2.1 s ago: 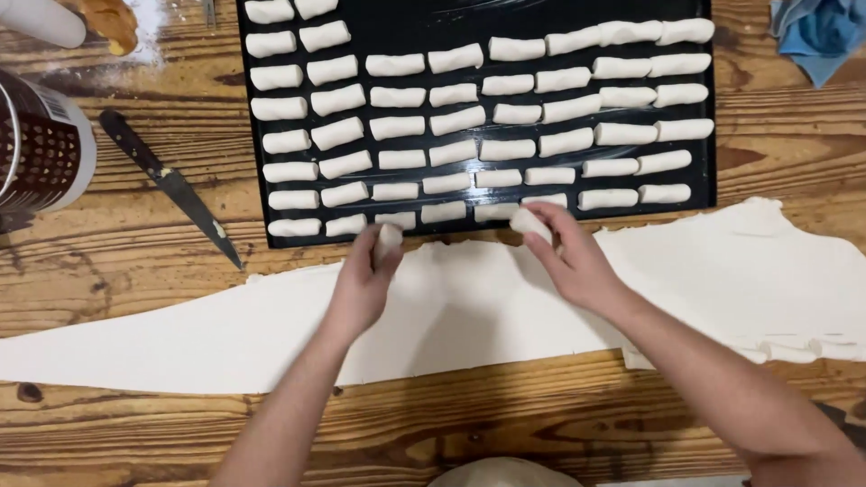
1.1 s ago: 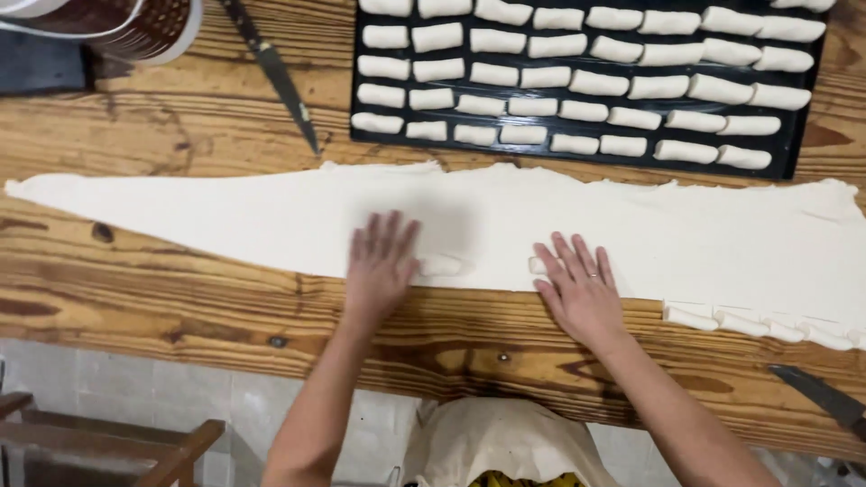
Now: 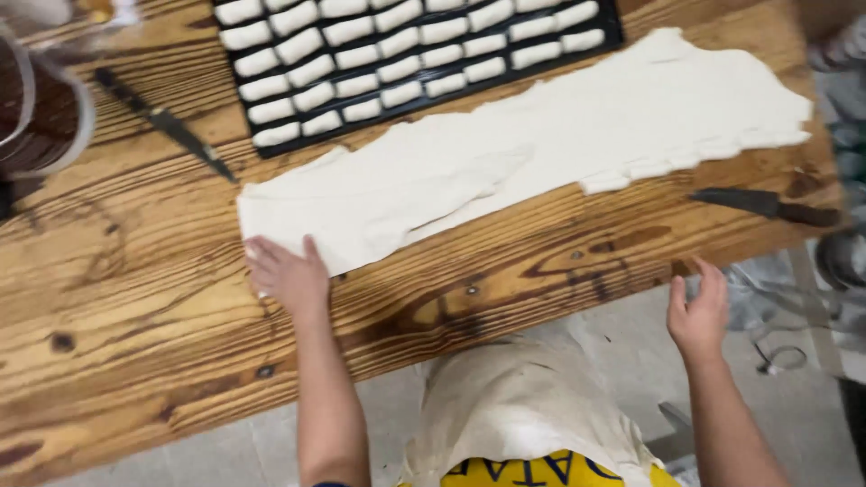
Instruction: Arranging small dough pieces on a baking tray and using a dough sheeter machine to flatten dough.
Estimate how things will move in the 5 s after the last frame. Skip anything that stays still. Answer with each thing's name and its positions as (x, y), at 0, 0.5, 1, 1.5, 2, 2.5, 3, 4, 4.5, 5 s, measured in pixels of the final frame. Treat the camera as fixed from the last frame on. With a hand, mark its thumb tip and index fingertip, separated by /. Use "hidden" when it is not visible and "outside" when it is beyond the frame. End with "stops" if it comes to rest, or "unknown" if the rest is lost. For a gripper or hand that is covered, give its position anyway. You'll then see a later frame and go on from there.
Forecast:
large dough sheet: (514, 156) (585, 131) (592, 123) (560, 127) (549, 128) (496, 131) (490, 136) (490, 136) (460, 141) (454, 151)
strip of cut dough pieces: (693, 160) (693, 160) (693, 160) (693, 160) (693, 160) (693, 160) (693, 160) (536, 166) (498, 166) (476, 168)
left hand: (305, 240)/(254, 246) (491, 201)/(480, 192) (457, 183)/(418, 170) (568, 187)/(566, 161) (496, 210)/(491, 185) (422, 175)/(437, 168) (558, 183)/(540, 153) (540, 149)/(531, 145) (484, 146)/(457, 121) (420, 181)/(377, 181)
right hand: (683, 279)/(698, 259) (786, 199)/(808, 180) (768, 107)/(803, 90) (658, 113)/(658, 104) (653, 107)/(671, 87) (490, 218)/(474, 178) (802, 146)/(828, 107) (557, 179)/(539, 159) (503, 136)/(508, 103) (533, 148)/(545, 126)

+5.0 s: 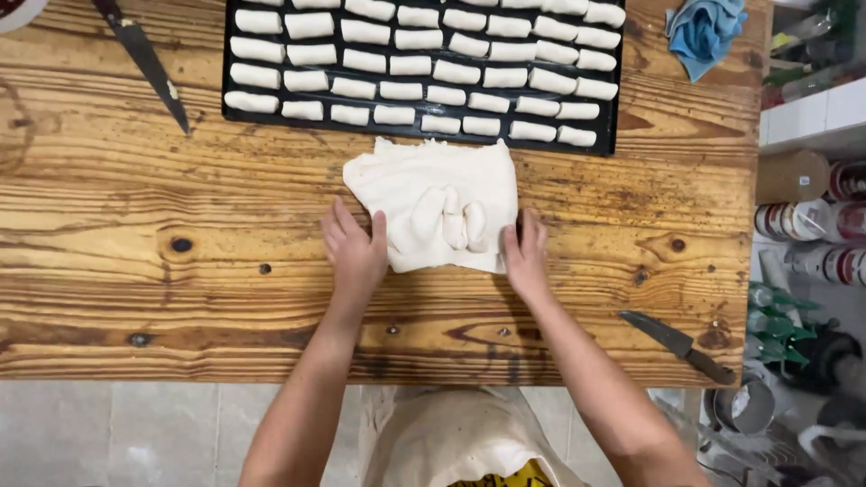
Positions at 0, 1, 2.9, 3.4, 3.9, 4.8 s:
large dough sheet: (433, 203) (462, 309) hidden hidden (445, 293) (445, 293)
lump of dough scraps: hidden hidden outside outside outside (449, 364)
left hand: (390, 215)/(348, 197) (443, 342)/(396, 318) unknown
right hand: (507, 227)/(526, 210) (490, 335)/(521, 284) outside outside outside (429, 369)/(449, 363)

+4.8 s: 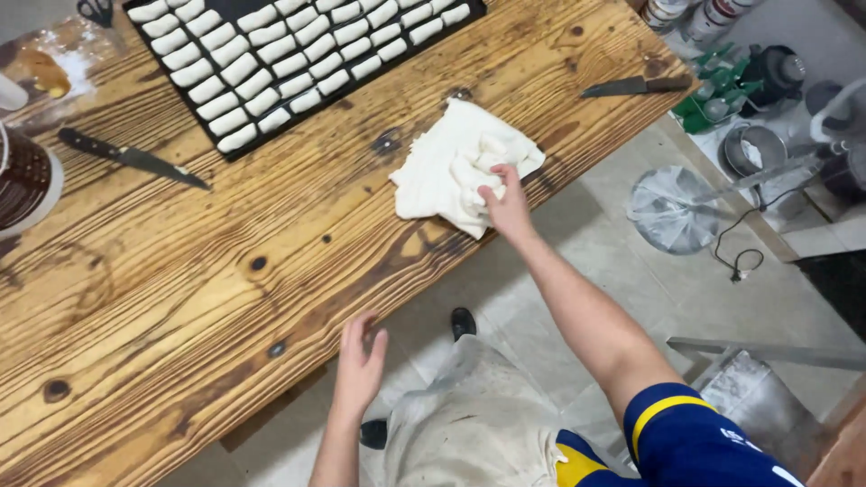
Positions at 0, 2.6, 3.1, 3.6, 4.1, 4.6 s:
large dough sheet: (460, 165) (460, 165) (460, 165) (451, 167) (468, 170) (493, 175)
left hand: (381, 333)/(379, 313) outside unknown
right hand: (482, 189)/(491, 172) outside (545, 287)/(535, 291) (539, 171)/(529, 159) (491, 132)/(486, 126) (533, 160)/(506, 155)

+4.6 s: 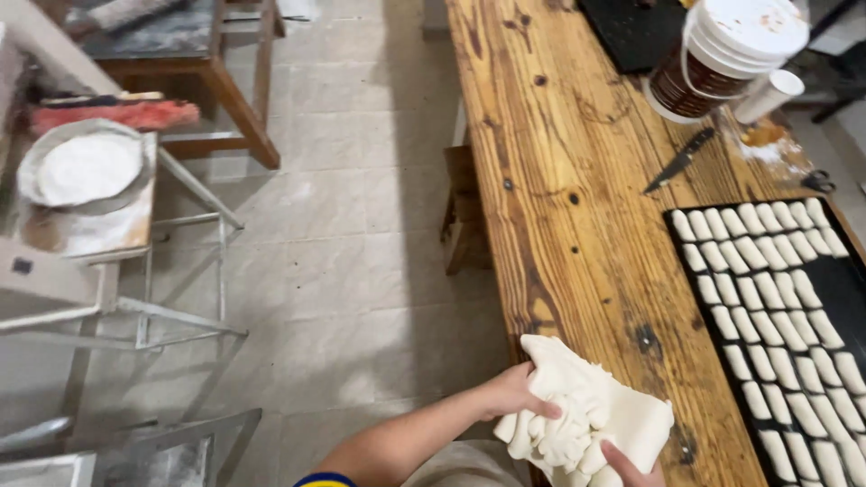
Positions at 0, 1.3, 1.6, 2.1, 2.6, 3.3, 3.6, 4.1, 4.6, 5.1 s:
large dough sheet: (585, 419) outside outside outside outside outside outside outside outside outside
gray metal dough sheeter lever: (37, 433) (37, 433) (37, 433) (37, 433) (37, 433) (8, 412) outside outside stops
left hand: (557, 416)/(552, 377) outside outside outside outside outside outside outside outside outside
right hand: (599, 443)/(610, 427) outside outside outside outside (24, 406)/(3, 407) outside outside outside outside

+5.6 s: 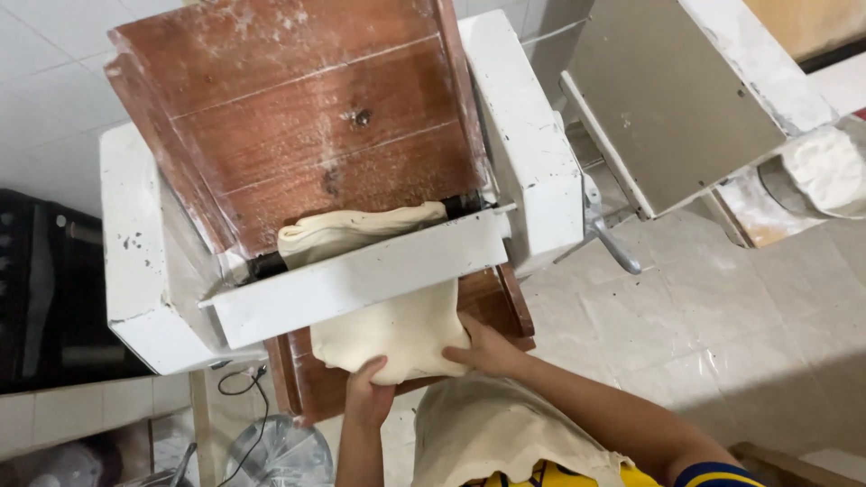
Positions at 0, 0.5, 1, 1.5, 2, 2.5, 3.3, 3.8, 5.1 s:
large dough sheet: (386, 322) (413, 359) (416, 361) (418, 363) (411, 372) (280, 162) (332, 161) (339, 198) (403, 479)
gray metal dough sheeter lever: (617, 249) (617, 249) (626, 216) (630, 217) (639, 229) stops
left hand: (384, 357)/(386, 337) (426, 445)/(397, 409) (433, 446)/(399, 414) (427, 432)/(396, 396) (403, 439)/(377, 401) (210, 161)/(219, 107) (346, 341)/(367, 326) (335, 312)/(339, 303) outside
right hand: (442, 352)/(443, 320) (613, 257)/(581, 276) (654, 234)/(632, 211) (655, 236)/(641, 222) (582, 285)/(570, 242) (346, 122)/(352, 91) (390, 339)/(396, 328) (397, 308)/(405, 302) outside

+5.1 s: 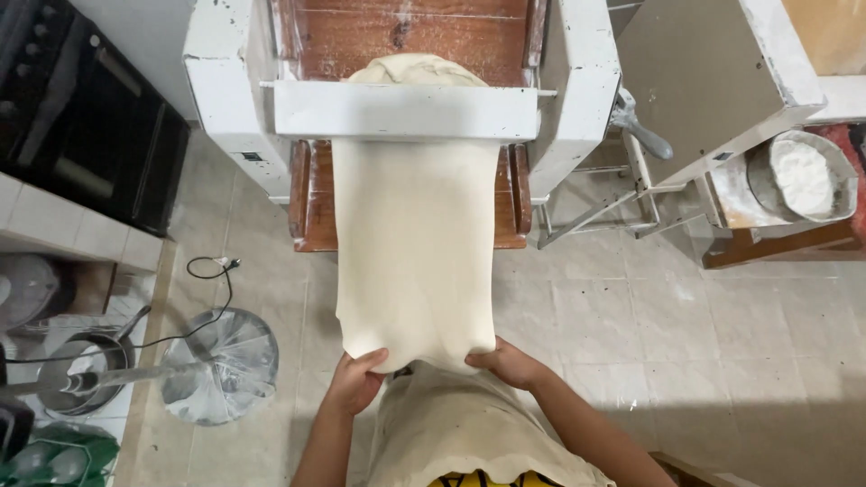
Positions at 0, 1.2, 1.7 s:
large dough sheet: (414, 237) (409, 200) (401, 175)
left hand: (386, 350)/(384, 329) (423, 282)/(414, 287) (382, 275)/(358, 255)
right hand: (465, 360)/(455, 337) (450, 213)/(455, 191) (416, 194)/(419, 182)

